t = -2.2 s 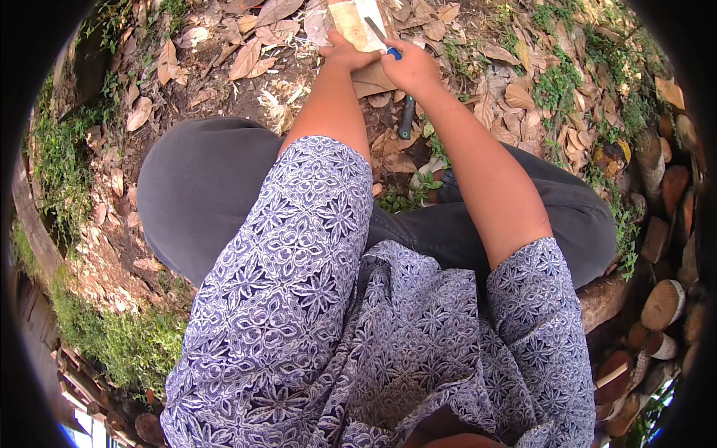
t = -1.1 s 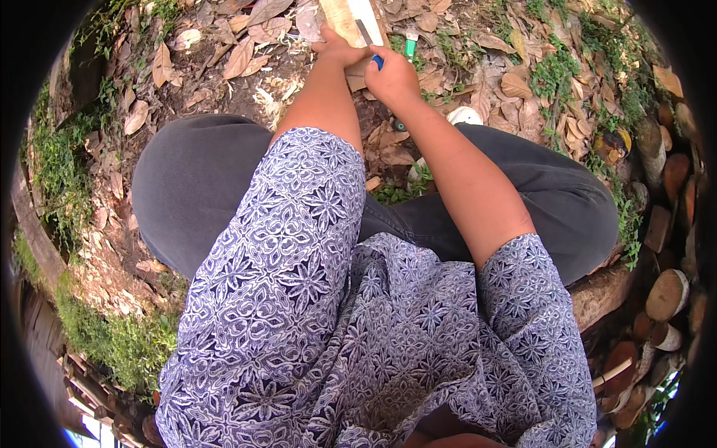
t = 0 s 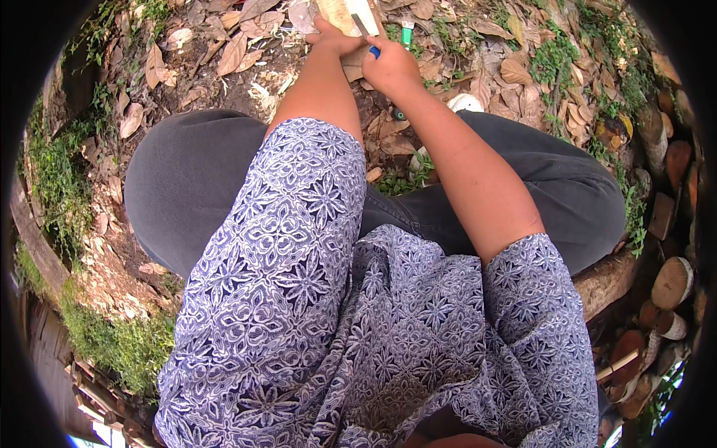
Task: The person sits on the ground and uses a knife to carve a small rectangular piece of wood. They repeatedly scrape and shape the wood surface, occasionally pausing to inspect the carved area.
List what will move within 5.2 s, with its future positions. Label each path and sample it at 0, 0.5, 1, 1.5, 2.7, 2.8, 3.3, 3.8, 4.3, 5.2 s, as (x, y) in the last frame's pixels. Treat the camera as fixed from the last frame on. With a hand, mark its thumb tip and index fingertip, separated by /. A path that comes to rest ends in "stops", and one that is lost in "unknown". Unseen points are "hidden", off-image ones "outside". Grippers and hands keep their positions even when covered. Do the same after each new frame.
blue-handled knife: (366, 37) (354, 25) (366, 14) (360, 26) (371, 45) (370, 44) (363, 34) (369, 41) (365, 24) (373, 49)
right hand: (370, 56)/(370, 39) (355, 45)/(358, 29) (369, 34)/(369, 19) (362, 43)/(364, 28) (377, 66)/(374, 48) (376, 66)/(374, 48) (367, 54)/(369, 37) (380, 62)/(377, 48) (370, 43)/(369, 31) (376, 69)/(377, 55)

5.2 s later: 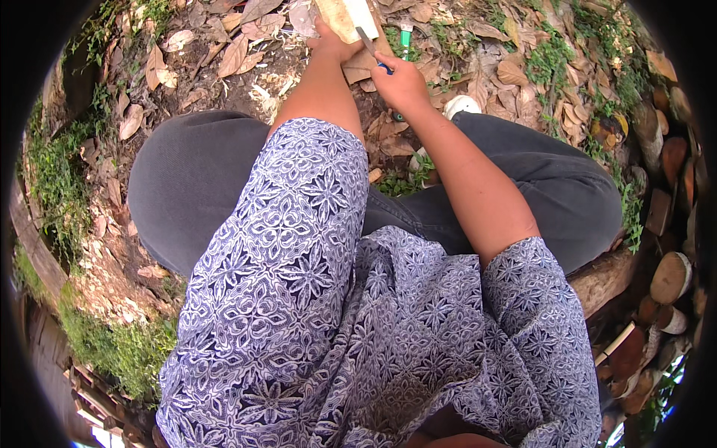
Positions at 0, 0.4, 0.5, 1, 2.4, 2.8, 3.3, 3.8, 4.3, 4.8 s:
blue-handled knife: (373, 52) (365, 19) (361, 25) (373, 56) (374, 57) (367, 53) (368, 52) (365, 50) (371, 39) (370, 47)
right hand: (377, 71)/(377, 57) (368, 37)/(368, 24) (369, 47)/(366, 36) (382, 75)/(380, 61) (377, 77)/(377, 64) (370, 73)/(373, 60) (373, 74)/(372, 61) (369, 69)/(369, 56) (380, 59)/(376, 48) (378, 65)/(376, 55)

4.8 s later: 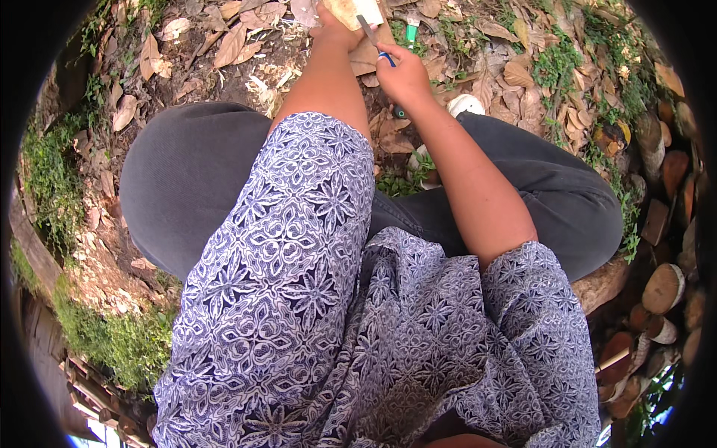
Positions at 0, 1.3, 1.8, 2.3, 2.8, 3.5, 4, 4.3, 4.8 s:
blue-handled knife: (373, 40) (370, 37) (363, 21) (370, 36) (368, 13) (370, 28) (381, 25) (377, 28) (368, 36)
pale rectangular wood block: (353, 10) (350, 5) (350, 2) (354, 8) outside outside outside outside (345, 0)
left hand: (370, 26)/(309, 3) (374, 30)/(311, 9) (370, 34)/(312, 10) (378, 32)/(315, 11) (360, 24)/(316, 6) (341, 11)/(315, 7) (359, 22)/outside (353, 28)/outside (366, 26)/(309, 7)
right hand: (381, 59)/(379, 49) (376, 54)/(377, 43) (368, 38)/(366, 31) (372, 53)/(373, 41) (372, 26)/(373, 15) (380, 54)/(376, 35) (388, 51)/(386, 31) (387, 54)/(383, 36) (377, 57)/(372, 44)

